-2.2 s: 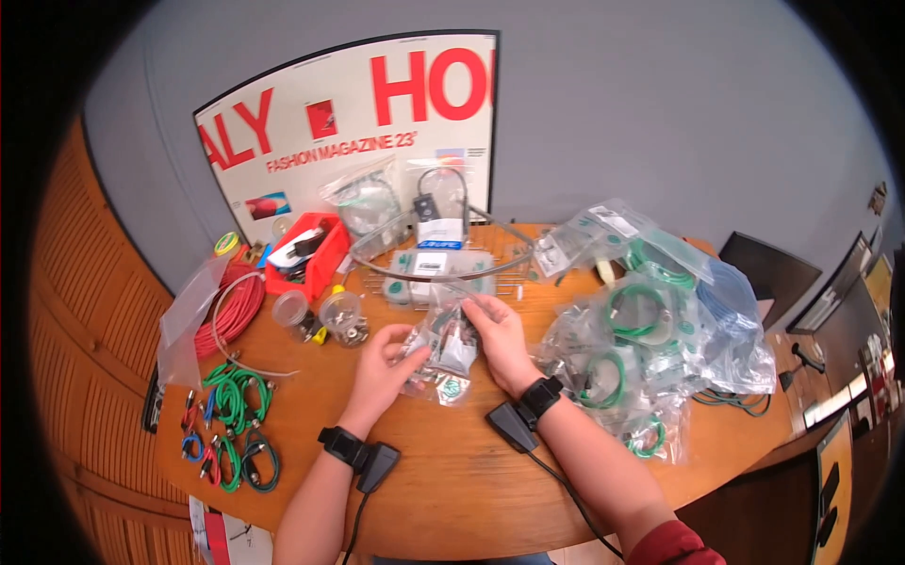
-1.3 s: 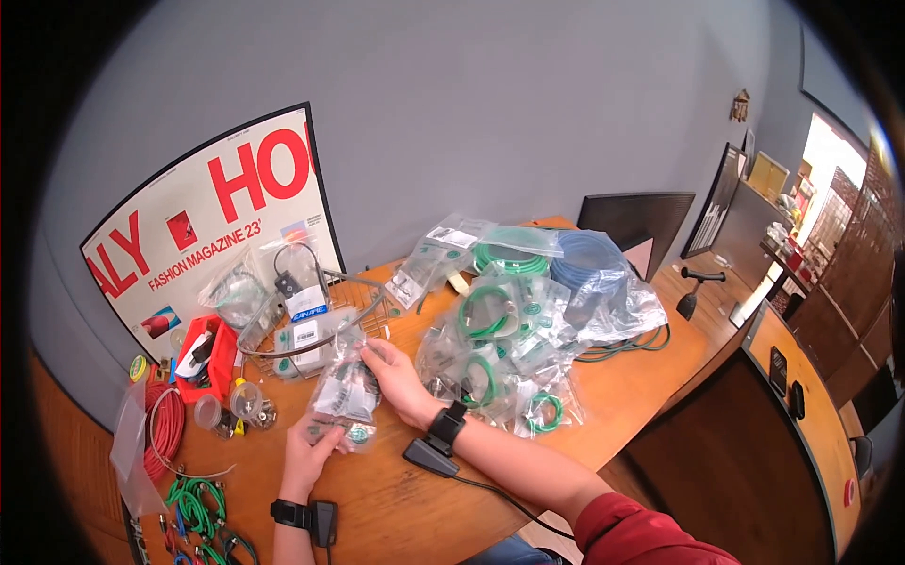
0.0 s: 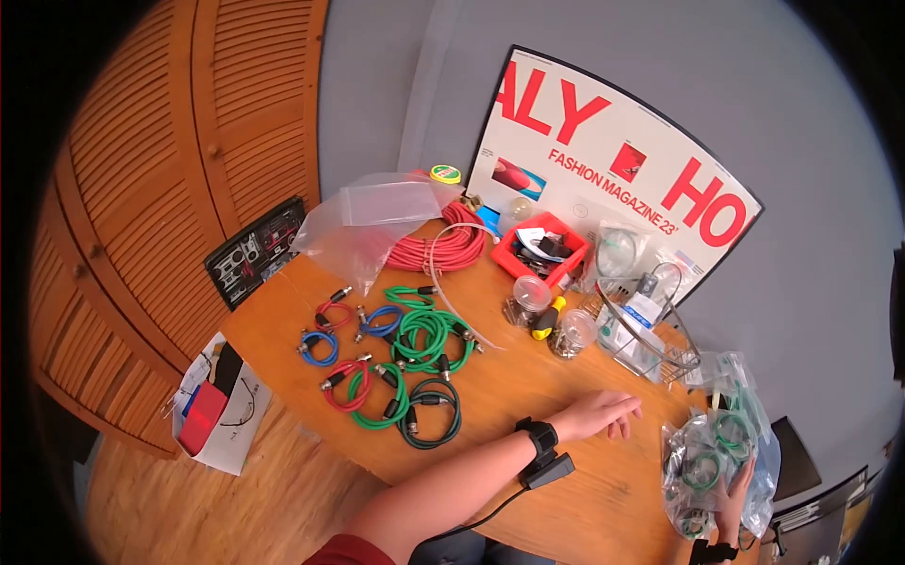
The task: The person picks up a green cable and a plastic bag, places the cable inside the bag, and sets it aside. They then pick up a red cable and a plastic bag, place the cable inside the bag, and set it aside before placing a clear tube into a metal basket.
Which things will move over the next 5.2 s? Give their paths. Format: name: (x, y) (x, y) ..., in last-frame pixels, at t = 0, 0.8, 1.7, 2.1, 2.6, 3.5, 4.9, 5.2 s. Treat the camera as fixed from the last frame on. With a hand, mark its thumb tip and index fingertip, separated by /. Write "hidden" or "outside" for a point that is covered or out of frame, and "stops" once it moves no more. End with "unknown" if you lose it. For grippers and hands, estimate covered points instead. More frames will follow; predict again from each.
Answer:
clear plastic bag with white label: hidden (639, 337) (674, 291) (626, 354) (625, 402) (634, 398) stops
coiled green cable: (420, 336) (420, 336) (420, 336) (420, 336) (420, 336) (424, 335) (629, 341) (633, 362)
left hand: (636, 399)/(637, 417) (618, 369)/(616, 389) (621, 369)/(621, 384) (623, 374)/(620, 359) (610, 364)/(611, 376) (445, 367)/(466, 321) (650, 375)/(666, 346) (650, 394)/(670, 380)
right hand: (723, 477)/(751, 451) (660, 337)/(658, 330) (702, 305)/(702, 306) (647, 381)/(645, 385) (653, 398)/(645, 402) (662, 395)/(653, 394) (659, 394)/(645, 392) (661, 396)/(645, 394)

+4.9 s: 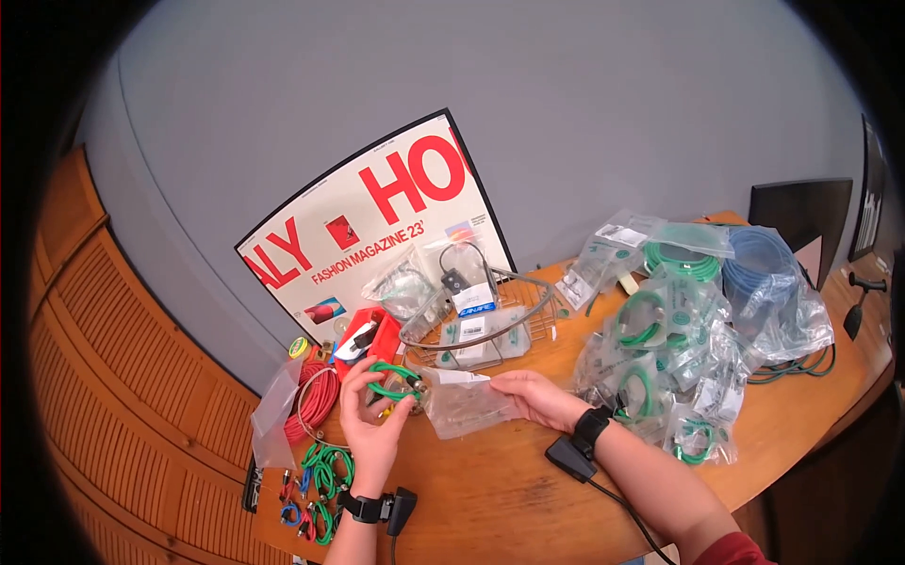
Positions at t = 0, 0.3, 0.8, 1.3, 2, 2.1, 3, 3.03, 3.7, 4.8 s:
coiled green cable: (393, 383) (414, 393) (416, 391) (413, 392) (412, 384) (409, 382) (441, 398) (435, 396) (449, 394) (460, 392)
left hand: (410, 401)/(385, 375) (430, 412)/(414, 396) (433, 411)/(414, 395) (436, 413)/(406, 399) (431, 406)/(407, 388) (426, 403)/(403, 386) (450, 423)/(431, 396) (448, 421)/(428, 394) (458, 421)/(439, 387) (431, 387)/(427, 391)

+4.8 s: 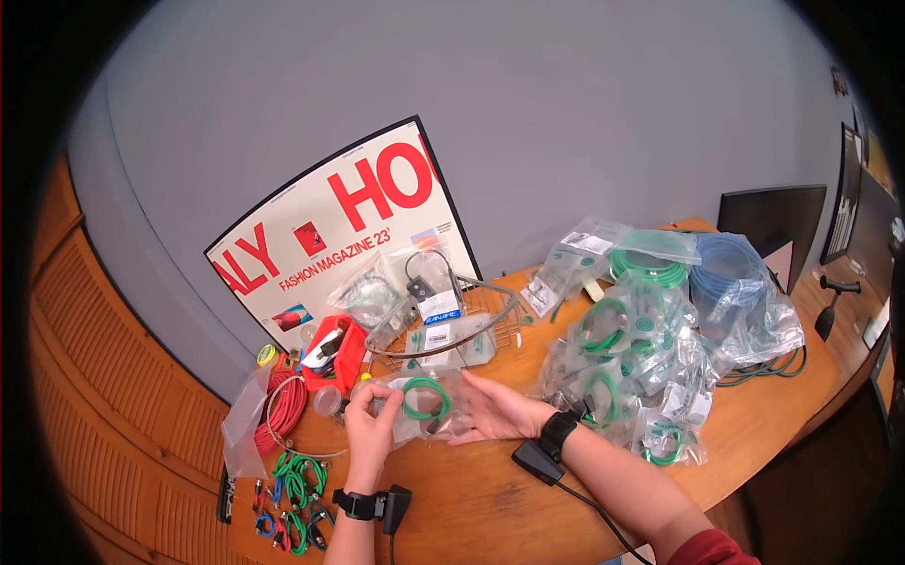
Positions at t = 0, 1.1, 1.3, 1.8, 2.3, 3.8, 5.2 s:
clear plastic bag with white label: (428, 405) (456, 434) (460, 427) (477, 424) (455, 433) (621, 339) (621, 339)
coiled green cable: (426, 400) (440, 428) (447, 423) (471, 430) (445, 432) (614, 336) (614, 336)
left hand: (398, 395)/(393, 399) (395, 434)/(407, 411) (393, 436)/(406, 414) (412, 447)/(418, 437) (390, 428)/(394, 417) (400, 431)/(409, 424) (394, 427)/(398, 421)
right hand: (462, 376)/(430, 395) (448, 412)/(440, 412) (449, 401)/(440, 403) (452, 399)/(446, 400) (449, 422)/(445, 402) (461, 417)/(437, 391) (458, 328)/(462, 315)

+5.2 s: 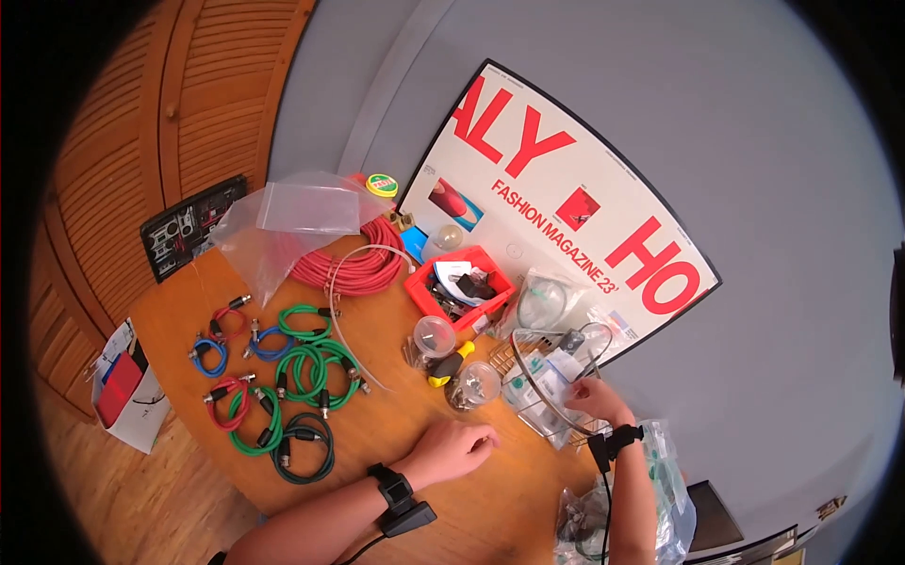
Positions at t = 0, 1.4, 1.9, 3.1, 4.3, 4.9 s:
clear plastic bag with white label: (553, 388) (513, 447) (522, 462) (473, 480) (476, 488) (486, 494)
coiled green cable: (257, 421) (257, 421) (257, 421) (257, 421) (446, 442) (468, 459)
left hand: (490, 443)/(494, 440) (497, 443)/(501, 429) (502, 445)/(527, 442) (406, 521)/(441, 505) (458, 420)/(460, 433) (481, 462)/(501, 416)
right hand: (567, 402)/(572, 393) (531, 454)/(514, 441) (525, 458)/(513, 443) (504, 465)/(500, 453) (506, 460)/(501, 443) (504, 459)/(506, 438)

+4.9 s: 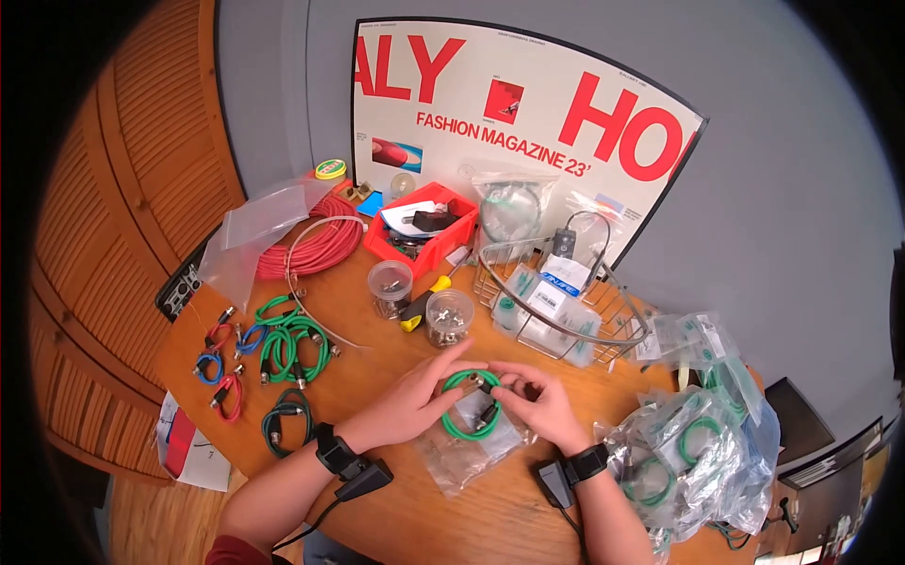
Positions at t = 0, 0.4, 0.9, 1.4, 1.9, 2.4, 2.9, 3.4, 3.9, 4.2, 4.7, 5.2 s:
clear plastic bag with white label: (474, 439) (478, 438) (486, 428) (481, 429) (470, 435) (473, 438) (489, 432) (478, 445) (475, 449) (473, 446) (457, 444) (463, 461)
coiled green cable: (470, 404) (499, 363) (513, 345) (500, 357) (492, 364) (477, 377) (462, 403) (466, 417) (470, 428) (468, 438) (459, 439) (462, 468)
left hand: (460, 401)/(472, 343) (470, 458)/(463, 436) (469, 455)/(485, 420) (456, 452)/(481, 442) (456, 441)/(463, 421) (453, 453)/(456, 432) (463, 427)/(480, 417) (465, 420)/(470, 404) (445, 421)/(443, 407) (452, 402)/(448, 398) (444, 400)/(447, 392) (434, 430)/(438, 412)
right hand: (497, 394)/(494, 369) (524, 365)/(523, 341) (532, 364)/(544, 327) (525, 366)/(528, 342) (518, 377)/(521, 354) (504, 385)/(506, 364) (496, 397)/(493, 366) (495, 400)/(485, 381) (494, 402)/(482, 388) (489, 420)/(480, 403) (476, 423)/(461, 403) (455, 461)/(450, 442)

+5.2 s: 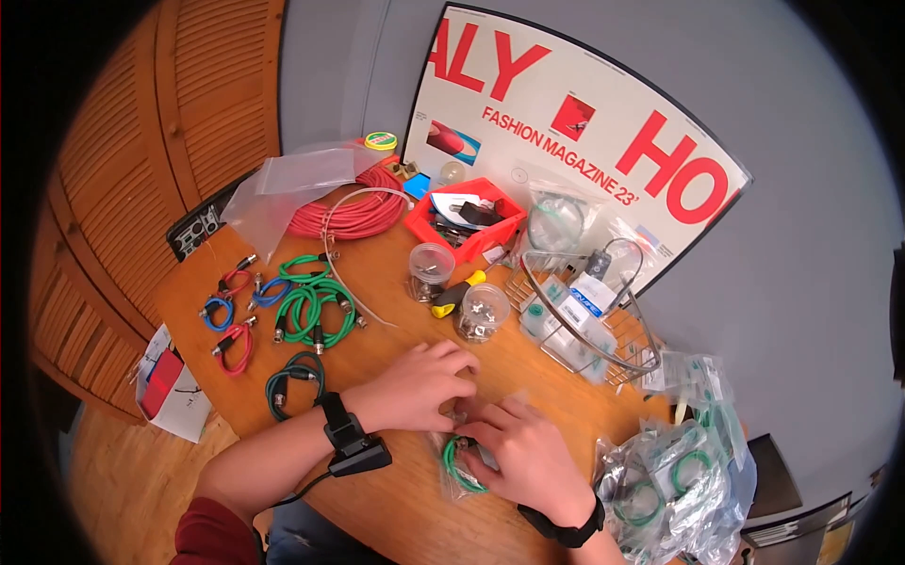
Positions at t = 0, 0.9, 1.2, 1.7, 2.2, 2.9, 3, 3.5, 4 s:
clear plastic bag with white label: (475, 455) (479, 472) (483, 472) (480, 460) (497, 424) (501, 411) (501, 410) (498, 416) (506, 391)
coiled green cable: (471, 462) (477, 477) (479, 479) (476, 469) (489, 432) (495, 423) (494, 423) (491, 421) (504, 396)
left hand: (451, 420)/(459, 402) (458, 447)/(480, 435) (466, 449)/(480, 430) (469, 434)/(472, 422) (469, 402)/(467, 397) (463, 394)/(463, 387) (464, 392)/(466, 386) (474, 387)/(477, 367) (470, 366)/(479, 344)
right hand: (474, 453)/(472, 433) (491, 465)/(471, 451) (491, 471)/(470, 454) (490, 464)/(483, 450) (499, 457)/(482, 428) (494, 444)/(487, 403) (491, 441)/(485, 402) (517, 428)/(508, 389) (551, 379)/(556, 356)

